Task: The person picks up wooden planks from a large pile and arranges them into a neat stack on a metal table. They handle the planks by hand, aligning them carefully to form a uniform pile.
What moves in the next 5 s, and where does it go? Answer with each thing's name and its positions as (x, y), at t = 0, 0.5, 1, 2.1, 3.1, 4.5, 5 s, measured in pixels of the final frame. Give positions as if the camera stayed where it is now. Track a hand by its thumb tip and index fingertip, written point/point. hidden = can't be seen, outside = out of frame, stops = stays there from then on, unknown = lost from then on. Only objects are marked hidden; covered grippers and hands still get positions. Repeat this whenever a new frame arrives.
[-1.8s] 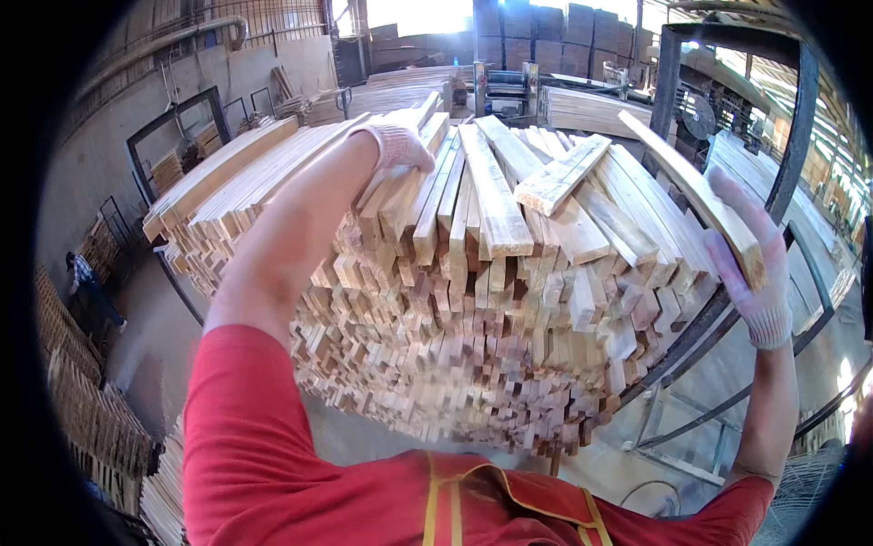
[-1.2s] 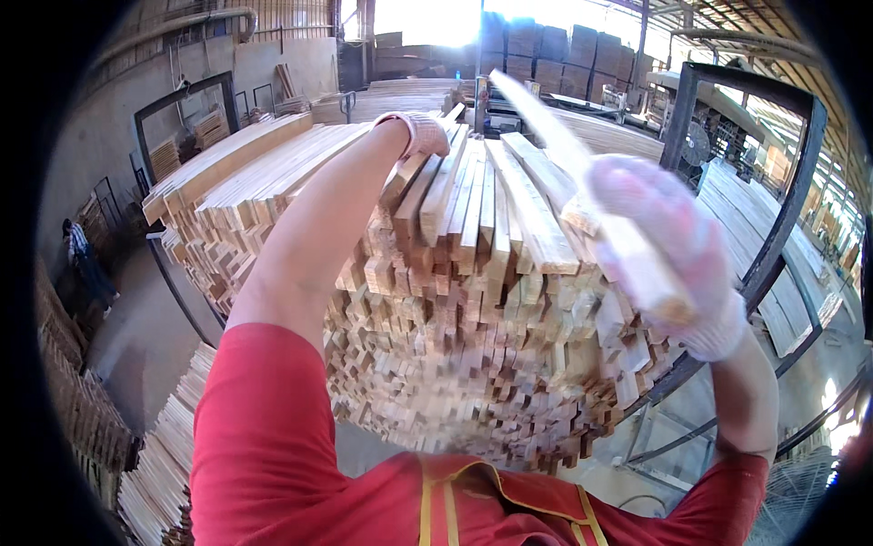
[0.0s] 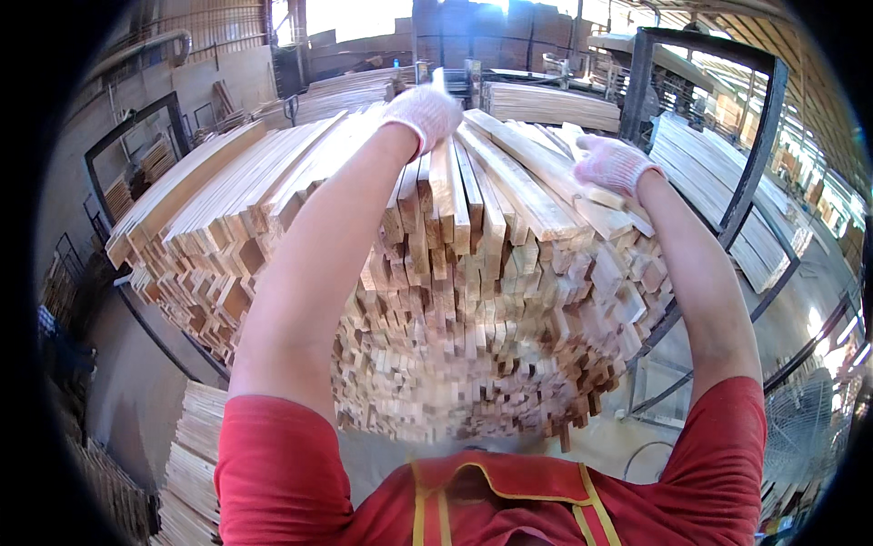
pale wooden plank: (434, 123) (405, 162) hidden hidden hidden hidden hidden
pale mottled wooden plank: (587, 164) (509, 117) (429, 109) (452, 149) (452, 149) hidden hidden
wide pale wooden plank: (532, 157) (532, 157) (532, 157) (547, 149) (485, 161) (508, 156) (508, 156)
left hand: (431, 114)/(428, 112) (420, 144)/(405, 139) (460, 85)/(450, 90) (457, 223)/(463, 168) (471, 217)/(468, 169) (488, 218)/(487, 188) (462, 183)/(449, 152)
right hand: (579, 169)/(583, 145) (524, 103)/(514, 100) (497, 183)/(500, 158) (600, 204)/(594, 153) (486, 160)/(495, 120) (639, 182)/(641, 181) (585, 163)/(577, 151)

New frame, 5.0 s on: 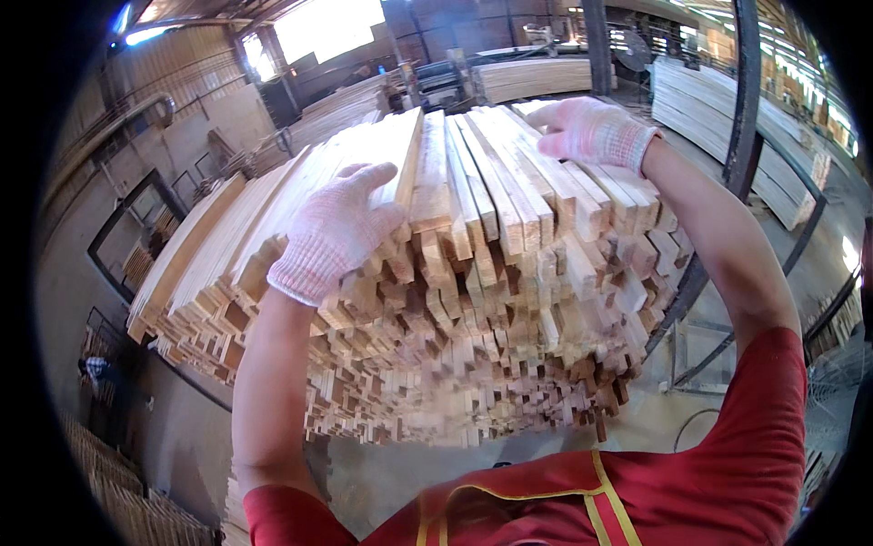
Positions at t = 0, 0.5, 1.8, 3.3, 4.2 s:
left hand: (392, 208)/(379, 175) (392, 182)/(378, 167) (553, 216)/(542, 192) (544, 91)/(529, 83) outside
right hand: (540, 139)/(534, 126) (428, 166)/(453, 133) (805, 410)/(803, 329) (587, 133)/(575, 116) (450, 516)/(444, 512)

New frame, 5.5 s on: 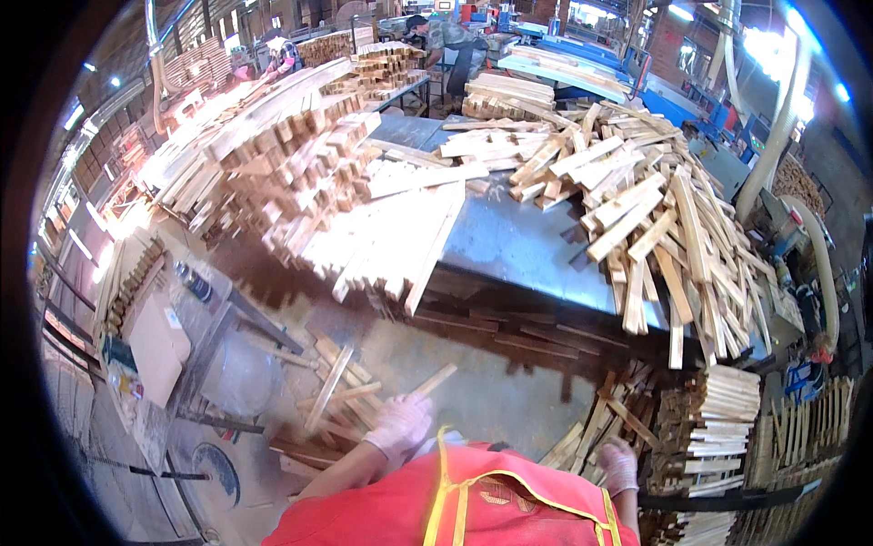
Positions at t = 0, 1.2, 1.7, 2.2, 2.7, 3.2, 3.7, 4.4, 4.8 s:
light wooden slat: (427, 388) (471, 185) (459, 217) (458, 218) (458, 218) hidden hidden hidden hidden
long tan wooden plank: (426, 179) (426, 179) (426, 179) (418, 169) (482, 188) (454, 233) (454, 233) (454, 233) hidden
pair of pale wooden planks: hidden (538, 151) (538, 151) (538, 151) (538, 151) (538, 151) (538, 151) (521, 234) (471, 238)
tan wooden plank: hidden hidden hidden hidden (685, 218) (685, 218) (686, 211) (666, 203) (587, 237)
left hand: (430, 422)/(429, 405) (451, 220)/(442, 211) (454, 248)/(442, 235) (450, 256)/(450, 237) (449, 261)/(447, 238) (445, 264)/(438, 237) (590, 226)/(581, 207) (503, 295)/(486, 285) (455, 293)/(446, 271)
right hand: (604, 449)/(604, 440) (576, 181)/(592, 169) (451, 270)/(452, 266) (473, 197)/(473, 184) (525, 231)/(516, 227) (494, 272)/(490, 271) (682, 240)/(696, 243) (664, 263)/(673, 260) (591, 259)/(593, 248)

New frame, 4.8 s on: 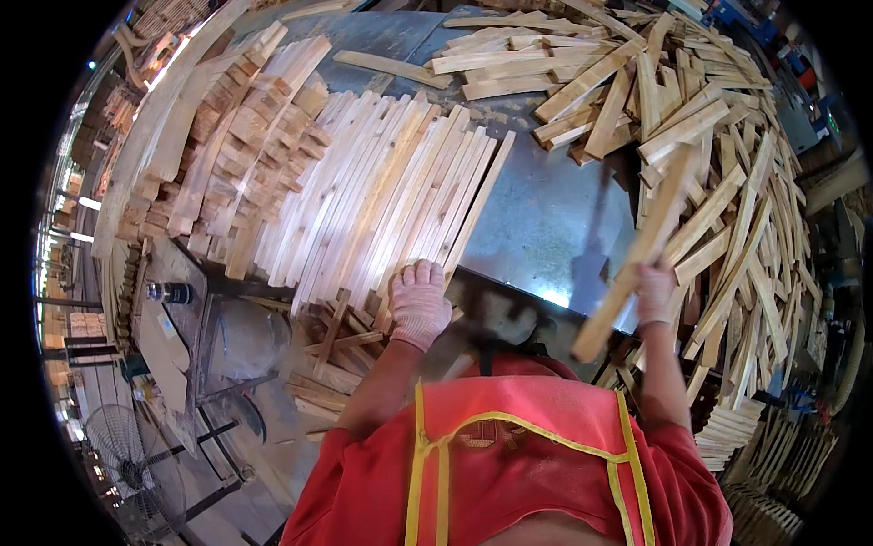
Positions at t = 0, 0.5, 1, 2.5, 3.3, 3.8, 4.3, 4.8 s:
pair of pale wooden planks: (473, 212) (458, 199) hidden hidden hidden hidden hidden hidden
tan wooden plank: (638, 253) (525, 199) (525, 199) hidden hidden hidden hidden hidden
golden wooden plank: (729, 250) (729, 250) (747, 246) hidden hidden hidden hidden hidden
brownish wooden plank: hidden hidden hidden hidden (518, 243) (452, 196) (417, 195) (417, 195)
left hand: (444, 297)/(434, 265) (455, 283)/(447, 246) (655, 289)/(642, 268) (415, 239)/(401, 222) (420, 261)/(402, 239) (431, 253)/(412, 244) (352, 216)/(349, 186) (393, 225)/(382, 213)
right hand: (637, 265)/(644, 246) (574, 213)/(580, 193) (713, 286)/(740, 279) (456, 110)/(456, 103) (505, 238)/(508, 247) (459, 232)/(468, 217) (510, 198)/(514, 182) (442, 92)/(446, 91)

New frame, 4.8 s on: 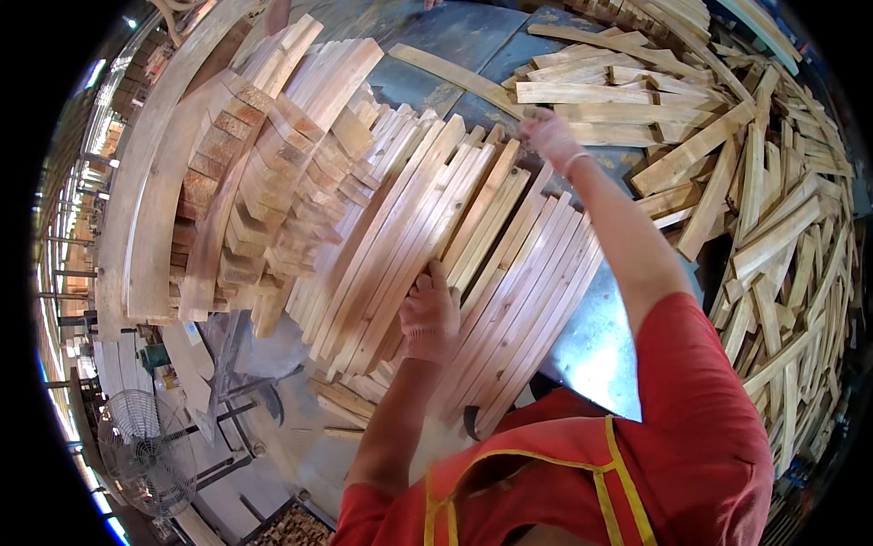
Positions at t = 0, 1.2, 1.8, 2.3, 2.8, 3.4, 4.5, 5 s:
smooth light wooden plank: (775, 243) (775, 243) (744, 339) (666, 349) (568, 318) (568, 287) hidden hidden
narrow yellowish wooden plank: (777, 365) (777, 365) (777, 365) (754, 386) (609, 353) (589, 297) hidden hidden
brown wooden plank: hidden (704, 192) (704, 192) (704, 192) (704, 192) (710, 193) (575, 325) (564, 317)
left hand: (447, 290)/(435, 274) (474, 345)/(464, 301) (636, 368)/(629, 339) (577, 419)/(572, 385) (525, 388)/(514, 352) (537, 369)/(533, 332) (459, 435)/(466, 430) (475, 398)/(456, 358)
right hand: (523, 130)/(527, 124) (713, 265)/(702, 266) (622, 422)/(612, 418) (749, 388)/(768, 389) (596, 354)/(614, 327) (686, 204)/(687, 202) (596, 297)/(598, 296) (588, 283)/(593, 283)

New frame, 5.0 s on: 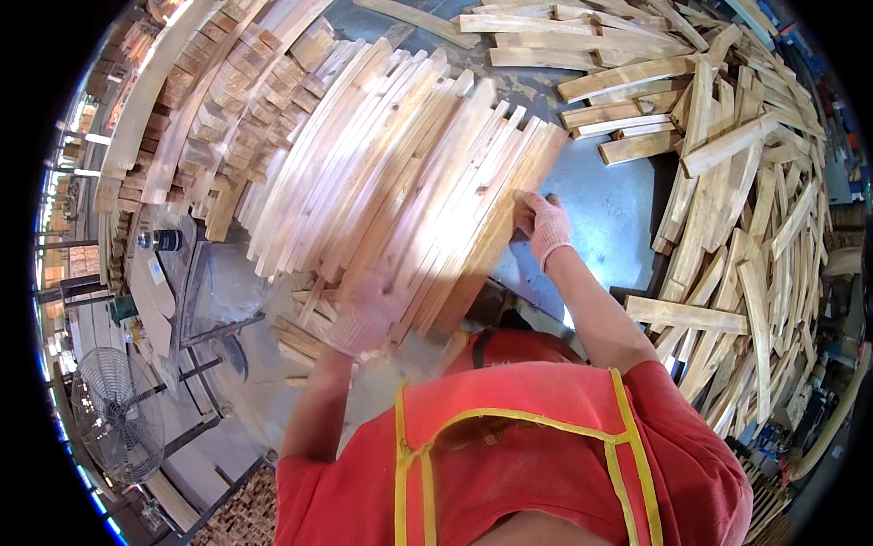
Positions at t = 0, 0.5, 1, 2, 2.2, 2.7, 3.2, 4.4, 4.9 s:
brown wooden plank: (502, 225) (519, 197) (511, 211) (488, 219) stops
broad tan wooden plank: (402, 184) (402, 184) (402, 184) (402, 184) (402, 184) (410, 183) (398, 145) outside (159, 50)
left hand: (406, 294)/(389, 256) (492, 277)/(491, 235) (479, 250)/(463, 214) (329, 198)/(316, 167) (316, 198)/(292, 158) (399, 248)/(388, 222) (376, 246)/(362, 197) (173, 197)/(153, 169) (108, 122)/(110, 97)
right hand: (525, 193)/(532, 195) (521, 166)/(524, 155) (562, 128)/(567, 110) (489, 227)/(509, 187) (487, 228)/(506, 189) (483, 228)/(505, 189) stops

